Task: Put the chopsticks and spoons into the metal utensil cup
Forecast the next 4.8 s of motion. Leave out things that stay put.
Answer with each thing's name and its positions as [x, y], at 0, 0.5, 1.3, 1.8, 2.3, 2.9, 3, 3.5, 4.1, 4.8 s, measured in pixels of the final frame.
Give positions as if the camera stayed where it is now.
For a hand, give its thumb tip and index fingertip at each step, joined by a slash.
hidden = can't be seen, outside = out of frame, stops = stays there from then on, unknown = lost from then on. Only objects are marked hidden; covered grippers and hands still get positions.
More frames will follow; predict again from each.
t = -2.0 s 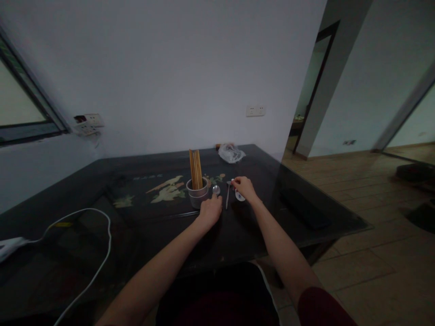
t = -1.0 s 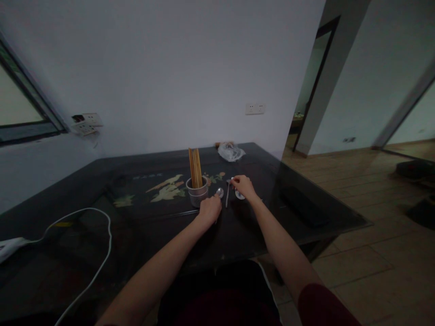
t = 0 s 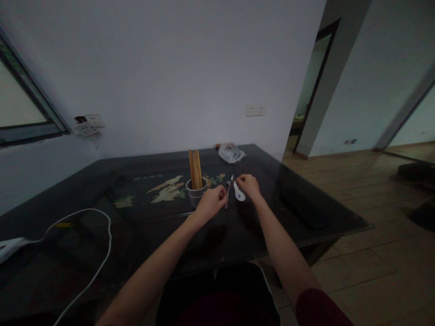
large oval metal spoon: [208, 187] [191, 172] [181, 171] [180, 166] [192, 173] [191, 175] [191, 175] [192, 177] [193, 181] [192, 182]
left hand: [226, 197]/[226, 198] [194, 175]/[194, 177] [182, 170]/[185, 171] [183, 166]/[186, 169] [194, 175]/[195, 177] [193, 176]/[192, 178] [193, 176]/[192, 178] [191, 176]/[190, 180] [190, 179]/[189, 183] [186, 178]/[187, 171]
right hand: [238, 180]/[237, 182] [217, 189]/[215, 188] [197, 206]/[202, 182] [197, 206]/[202, 187] stops

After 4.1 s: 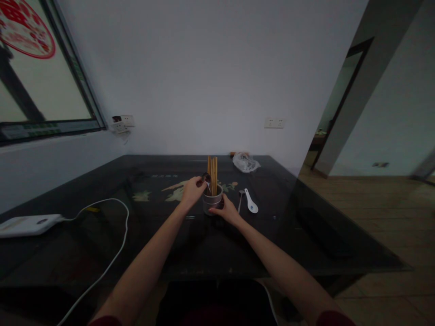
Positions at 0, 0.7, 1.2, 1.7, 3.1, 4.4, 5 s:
slim round-bowled metal spoon: [241, 201] [241, 201] [241, 201] [241, 201] [238, 205] [236, 190] [238, 187]
left hand: [205, 183]/[203, 186] [202, 181]/[204, 175] [196, 187]/[198, 185] [201, 193]/[203, 190] [215, 212]/[212, 196] stops
right hand: [210, 210]/[215, 193] [209, 211]/[215, 194] [209, 211]/[215, 193] [212, 215]/[215, 194] [238, 198]/[243, 196] [235, 189]/[237, 193] [238, 185]/[237, 184]

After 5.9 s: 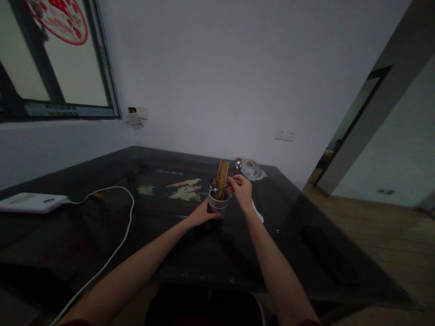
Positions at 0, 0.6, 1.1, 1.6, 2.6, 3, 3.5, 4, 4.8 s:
slim round-bowled metal spoon: [232, 177] [224, 184] [222, 186] [225, 186] stops
left hand: [221, 215]/[217, 197] [220, 217]/[216, 198] [220, 216]/[216, 197] [219, 216]/[217, 198] [219, 213]/[217, 196] [213, 200]/[211, 186] [203, 186]/[203, 185] [233, 226]/[238, 225] [255, 209]/[256, 208]
right hand: [228, 178]/[231, 181] [223, 185]/[223, 191] [222, 188]/[222, 191] [227, 187]/[226, 190] [250, 195]/[250, 203] [250, 195]/[250, 203] [251, 197]/[250, 204] [257, 201]/[255, 205] [261, 206]/[260, 207]

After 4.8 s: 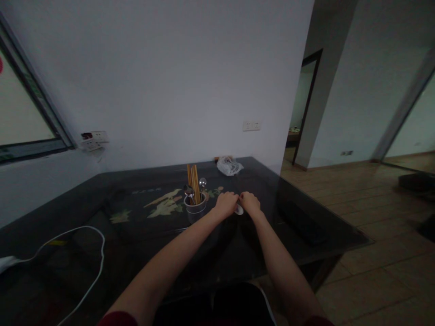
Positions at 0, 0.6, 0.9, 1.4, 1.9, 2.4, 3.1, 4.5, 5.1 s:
white ceramic soup spoon: [239, 207] [239, 206] [239, 209] [242, 224] [189, 188] [181, 187] [190, 193] [198, 199] [193, 199]
left hand: [235, 202]/[236, 201] [235, 205]/[237, 204] [235, 206]/[235, 207] [236, 223]/[233, 222] [190, 189]/[195, 191] [184, 188]/[186, 191] [189, 194]/[191, 192] [193, 197]/[193, 198] [191, 197]/[190, 195]
right hand: [240, 197]/[240, 199] [242, 199]/[241, 199] [244, 197]/[243, 197] [243, 194]/[243, 195] [227, 199]/[225, 201] [206, 215]/[205, 196] [196, 216]/[200, 194] stops

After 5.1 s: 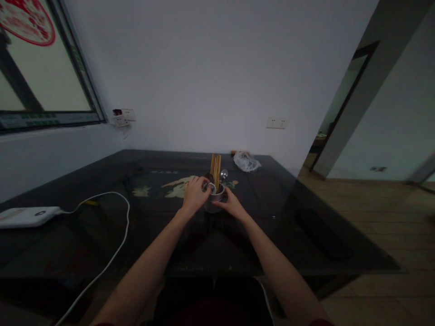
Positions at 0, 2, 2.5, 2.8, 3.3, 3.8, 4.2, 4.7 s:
large oval metal spoon: [209, 178] [209, 178] [208, 180] [213, 179] [231, 179] [251, 179] [260, 182] [262, 180]
slim round-bowled metal spoon: [222, 179] [222, 179] [222, 178] [227, 178] [244, 178] [264, 177] [273, 177] [275, 178]
white ceramic soup spoon: [211, 188] [212, 189] [213, 189] [219, 189] [236, 187] [255, 187] [269, 187] [272, 187]
metal utensil cup: [215, 200] [215, 199] [215, 199] [219, 198] [237, 196] [255, 195] [263, 195] [264, 195]
bunch of wooden chopsticks: [216, 171] [216, 171] [215, 171] [219, 170] [238, 168] [257, 169] [267, 169] [269, 170]
left hand: [210, 186]/[209, 184] [203, 191]/[208, 192] [204, 193]/[209, 193] [210, 192]/[213, 191] [226, 202]/[229, 194] [249, 211]/[247, 196] [254, 215]/[254, 198] [254, 216]/[254, 200]
right hand: [213, 204]/[217, 186] [211, 209]/[216, 190] [209, 208]/[215, 192] [215, 207]/[220, 192] [232, 205]/[237, 192] [250, 204]/[253, 192] [258, 203]/[261, 192] [259, 203]/[262, 191]

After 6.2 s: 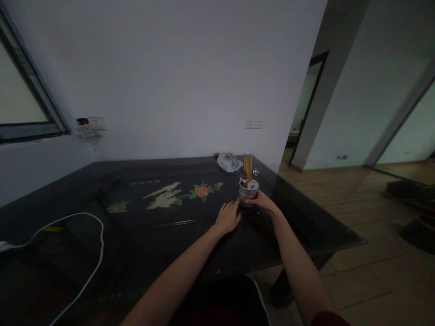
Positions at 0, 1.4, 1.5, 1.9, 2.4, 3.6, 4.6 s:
left hand: [240, 214]/[239, 200] [217, 198]/[221, 195] [207, 196]/[212, 195] [195, 198]/[197, 206] [203, 206]/[203, 214] stops
right hand: [245, 202]/[247, 190] [229, 200]/[227, 200] [213, 199]/[210, 204] [207, 203]/[207, 211] [208, 205]/[209, 213] stops

